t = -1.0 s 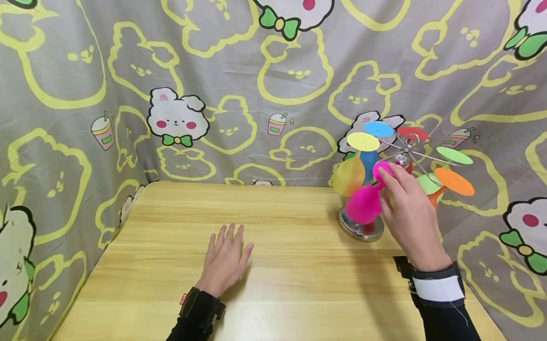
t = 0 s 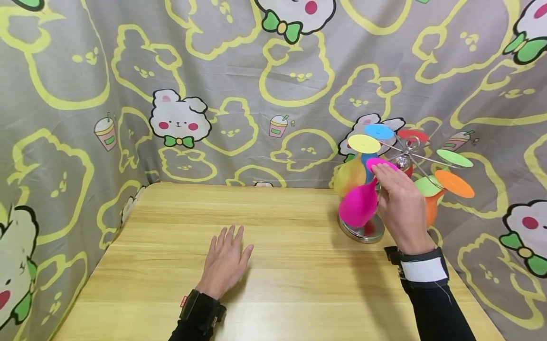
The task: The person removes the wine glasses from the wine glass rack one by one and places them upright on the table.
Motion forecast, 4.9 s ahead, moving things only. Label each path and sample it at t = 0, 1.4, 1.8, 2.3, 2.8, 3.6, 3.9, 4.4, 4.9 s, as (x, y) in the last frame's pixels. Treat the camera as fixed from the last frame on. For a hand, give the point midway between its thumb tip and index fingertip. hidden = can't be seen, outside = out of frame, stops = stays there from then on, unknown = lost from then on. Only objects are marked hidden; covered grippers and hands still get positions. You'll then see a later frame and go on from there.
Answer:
pink plastic wine glass: (362, 199) (391, 198) (368, 216) (314, 231) (295, 234) (282, 237) (282, 237) (277, 236) (256, 227)
left hand: (252, 237) (252, 237) (252, 236) (253, 233) (268, 238) (286, 249) (283, 248) (279, 249) (260, 242)
right hand: (384, 173) (418, 166) (413, 179) (355, 213) (316, 244) (293, 252) (290, 253) (288, 253) (298, 252)

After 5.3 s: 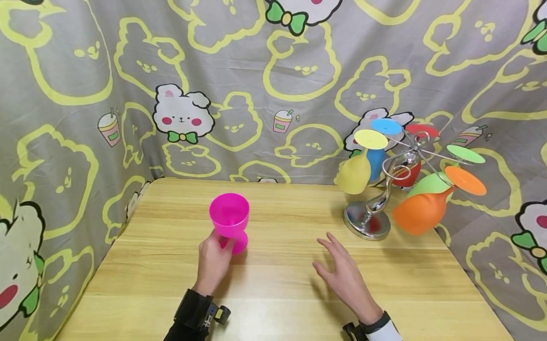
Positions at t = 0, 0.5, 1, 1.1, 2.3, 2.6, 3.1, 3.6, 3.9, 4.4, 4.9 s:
pink plastic wine glass: (231, 222) (197, 222) (176, 212) (175, 210) (165, 199) stops
left hand: (238, 236) (206, 236) (188, 227) (186, 225) (170, 210) (173, 216) (235, 235) (253, 245) stops
right hand: (322, 253) (332, 259) (331, 263) (331, 263) (327, 269) (325, 265) (311, 255) (307, 252) (318, 250) (389, 223) (467, 189)

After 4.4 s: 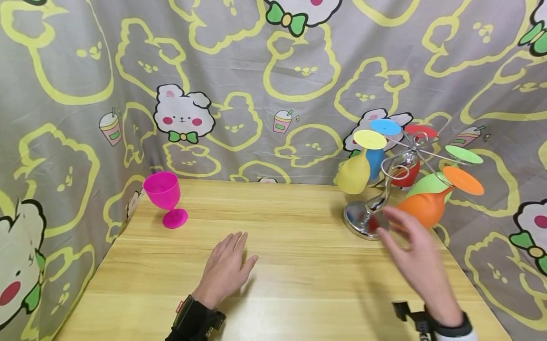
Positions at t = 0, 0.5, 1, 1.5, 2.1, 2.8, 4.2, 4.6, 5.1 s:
orange plastic wine glass: (426, 206) (426, 206) (424, 207) (419, 211) (407, 199) (432, 194) (336, 224) (311, 226) (273, 236)
right hand: (387, 222) (464, 188) (464, 183) (461, 183) (450, 164) (481, 157) (364, 224) (330, 236) (289, 247)

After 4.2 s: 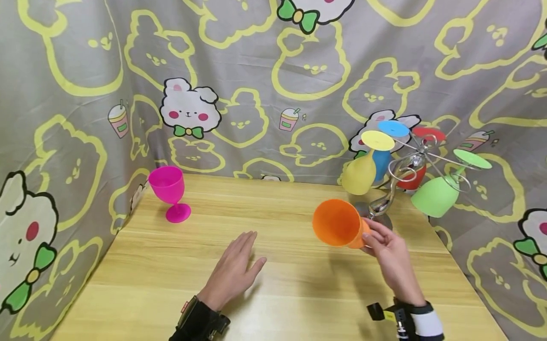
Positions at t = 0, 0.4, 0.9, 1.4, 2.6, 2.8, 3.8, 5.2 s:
orange plastic wine glass: (341, 225) (315, 226) (277, 235) (276, 232) (255, 222) (248, 223) (221, 223) (201, 193)
left hand: (265, 246) (269, 244) (281, 246) (278, 245) (257, 237) (248, 236) (228, 236) (210, 207)
right hand: (369, 227) (335, 237) (293, 247) (285, 249) (313, 249) (323, 252) (331, 259) (328, 261)

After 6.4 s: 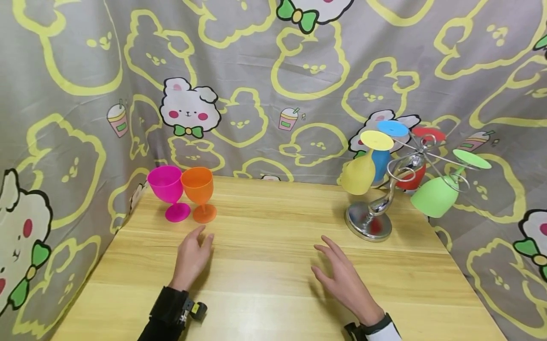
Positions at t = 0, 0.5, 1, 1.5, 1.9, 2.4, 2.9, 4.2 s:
left hand: (213, 231) (254, 249) unknown
right hand: (319, 258) (310, 253) (306, 251) (325, 223) (346, 175) (372, 145) (377, 143) (396, 148)

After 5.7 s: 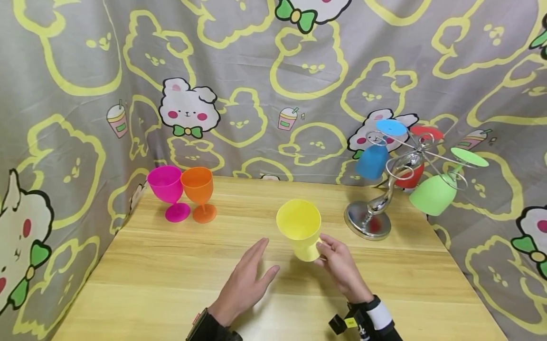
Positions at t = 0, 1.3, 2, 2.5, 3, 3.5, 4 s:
yellow plastic wine glass: (301, 230) (283, 237) (244, 228) (196, 226) (166, 220) (155, 214) (155, 213)
left hand: (277, 253) (286, 251) (251, 243) (207, 239) (180, 233) (170, 227) (169, 225)
right hand: (322, 240) (292, 253) (317, 248) (330, 258) (333, 261) stops

